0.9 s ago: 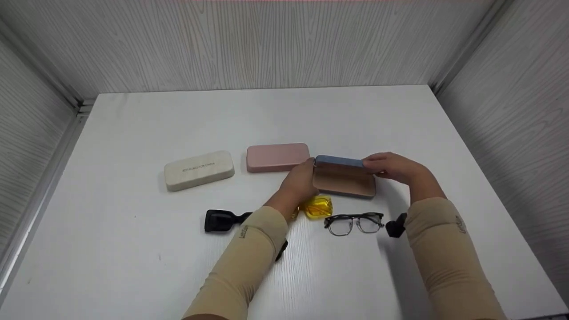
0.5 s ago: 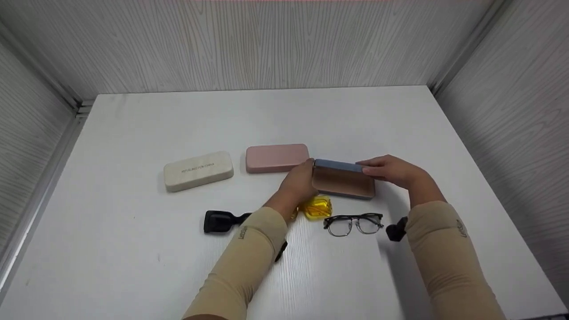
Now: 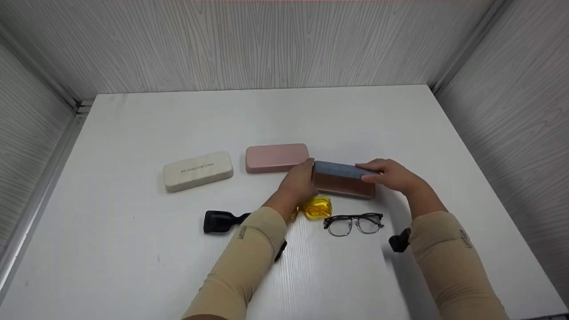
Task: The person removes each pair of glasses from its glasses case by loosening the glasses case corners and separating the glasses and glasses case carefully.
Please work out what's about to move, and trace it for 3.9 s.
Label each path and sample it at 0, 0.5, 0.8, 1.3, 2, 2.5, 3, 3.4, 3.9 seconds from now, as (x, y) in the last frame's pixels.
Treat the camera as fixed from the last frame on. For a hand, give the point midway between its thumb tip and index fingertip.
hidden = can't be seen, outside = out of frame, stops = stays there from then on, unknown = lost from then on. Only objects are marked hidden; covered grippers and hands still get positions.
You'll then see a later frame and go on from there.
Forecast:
blue glasses case: (344, 180) (344, 179) (344, 180) (344, 181) (346, 180) (350, 176) (354, 161) (352, 155) (350, 154)
left hand: (312, 171) (311, 170) (311, 170) (312, 170) (313, 172) (317, 170) (320, 160) stops
right hand: (355, 167) (352, 174) (352, 177) (353, 179) (364, 177) (369, 172) (370, 159) (369, 151) (371, 148)

